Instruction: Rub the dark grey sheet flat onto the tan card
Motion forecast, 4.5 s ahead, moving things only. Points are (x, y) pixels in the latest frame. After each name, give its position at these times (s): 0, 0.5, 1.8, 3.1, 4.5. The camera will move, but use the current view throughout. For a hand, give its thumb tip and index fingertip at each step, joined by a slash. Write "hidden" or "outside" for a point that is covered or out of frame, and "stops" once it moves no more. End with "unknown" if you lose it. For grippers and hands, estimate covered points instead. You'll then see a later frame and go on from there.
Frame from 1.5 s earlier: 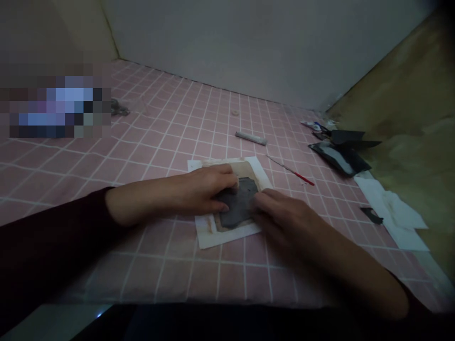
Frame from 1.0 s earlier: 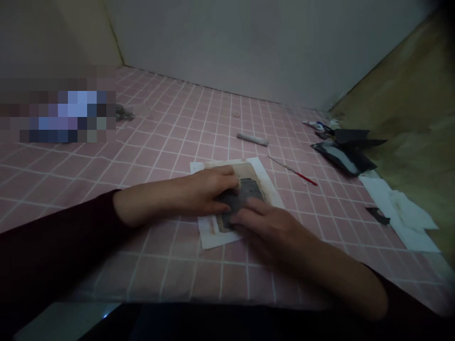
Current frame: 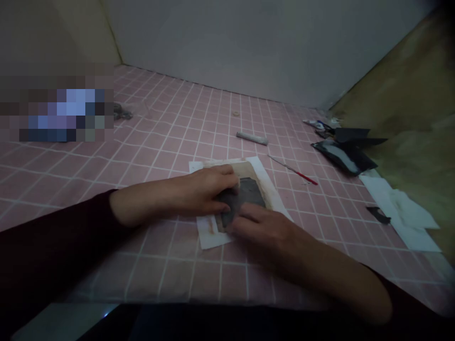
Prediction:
right hand: (248, 227)/(241, 240) (247, 223)/(243, 231) (244, 225)/(240, 231) (238, 228)/(231, 234) (237, 231)/(229, 236)

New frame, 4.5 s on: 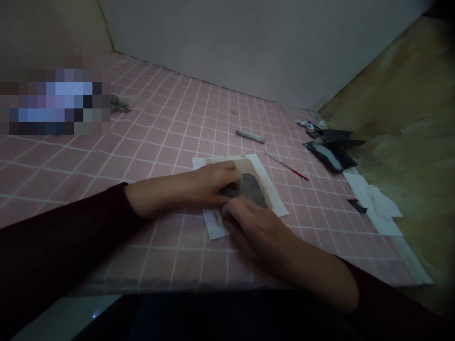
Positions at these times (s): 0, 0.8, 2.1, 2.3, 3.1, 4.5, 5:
right hand: (242, 222)/(235, 227) (241, 223)/(234, 228) (248, 221)/(239, 226) (243, 220)/(237, 225) (250, 218)/(241, 224) (248, 221)/(238, 226) (243, 221)/(232, 226)

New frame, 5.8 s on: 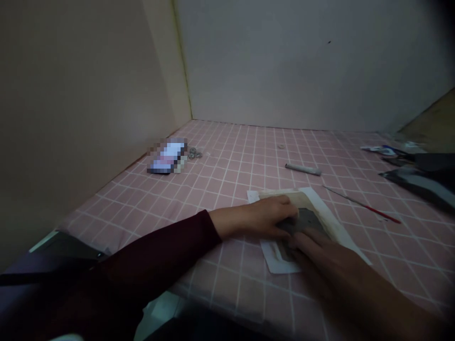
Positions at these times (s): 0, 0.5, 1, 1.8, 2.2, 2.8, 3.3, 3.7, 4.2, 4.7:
right hand: (303, 254)/(294, 259) (304, 258)/(287, 252) (306, 257)/(296, 262) (301, 254)/(294, 258) (304, 257)/(296, 262) (312, 253)/(307, 261) (308, 256)/(301, 262) (312, 255)/(304, 263) (311, 251)/(310, 258) (309, 257)/(304, 263)

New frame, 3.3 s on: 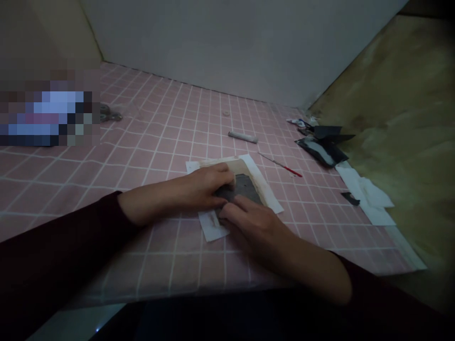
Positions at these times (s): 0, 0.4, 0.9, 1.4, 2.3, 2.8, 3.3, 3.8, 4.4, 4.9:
right hand: (241, 217)/(235, 223) (245, 215)/(237, 224) (244, 212)/(243, 218) (242, 217)/(238, 224) (240, 218)/(235, 225) (243, 214)/(239, 220) (246, 216)/(240, 222) (238, 218)/(234, 228) (250, 212)/(248, 219) (247, 207)/(244, 211)

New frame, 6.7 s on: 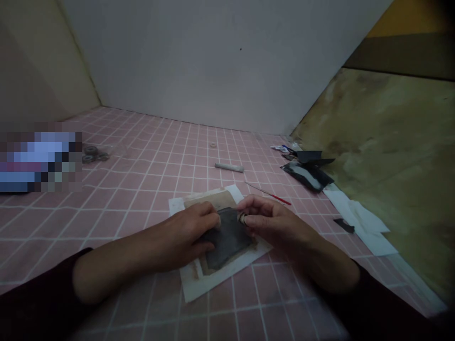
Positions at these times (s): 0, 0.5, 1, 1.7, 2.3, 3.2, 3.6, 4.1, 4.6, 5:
left hand: (210, 245)/(215, 238) (210, 245)/(216, 238) (211, 246)/(218, 235) (210, 244)/(243, 213) (210, 245)/(241, 213) (211, 245)/(238, 210) (210, 243)/(212, 237) (215, 259)/(221, 261) (234, 303)/(227, 271) (255, 307)/(229, 269)
right hand: (244, 222)/(238, 212) (243, 223)/(239, 216) (246, 210)/(240, 211) (243, 212)/(242, 215) (243, 211)/(243, 211) (243, 210)/(239, 211) (240, 212)/(238, 212) (223, 224)/(218, 229) (219, 220)/(221, 227) (217, 215)/(218, 223)

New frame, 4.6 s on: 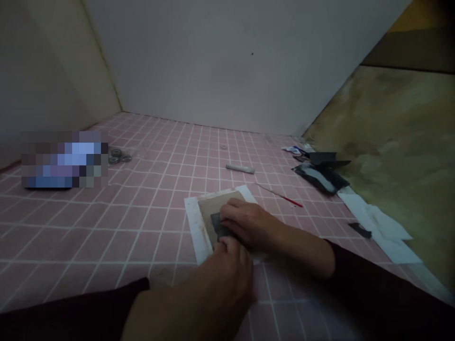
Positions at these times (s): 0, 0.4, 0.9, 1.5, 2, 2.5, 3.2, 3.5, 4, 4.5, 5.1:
left hand: (246, 297)/(239, 267) (266, 303)/(241, 266) (251, 285)/(243, 264) (262, 303)/(248, 273) (261, 304)/(249, 272) (260, 306)/(246, 279) (261, 305)/(247, 277) (260, 304)/(247, 277) (262, 304)/(247, 278) (260, 302)/(250, 274) (257, 304)/(248, 276)
right hand: (232, 219)/(233, 226) (229, 214)/(230, 222) (238, 222)/(240, 228) (231, 234)/(232, 240) (227, 225)/(226, 232) (223, 227)/(223, 233) (224, 229)/(221, 234) (221, 228)/(221, 234) (223, 227)/(224, 233) (228, 226)/(226, 230) (224, 227)/(222, 232)

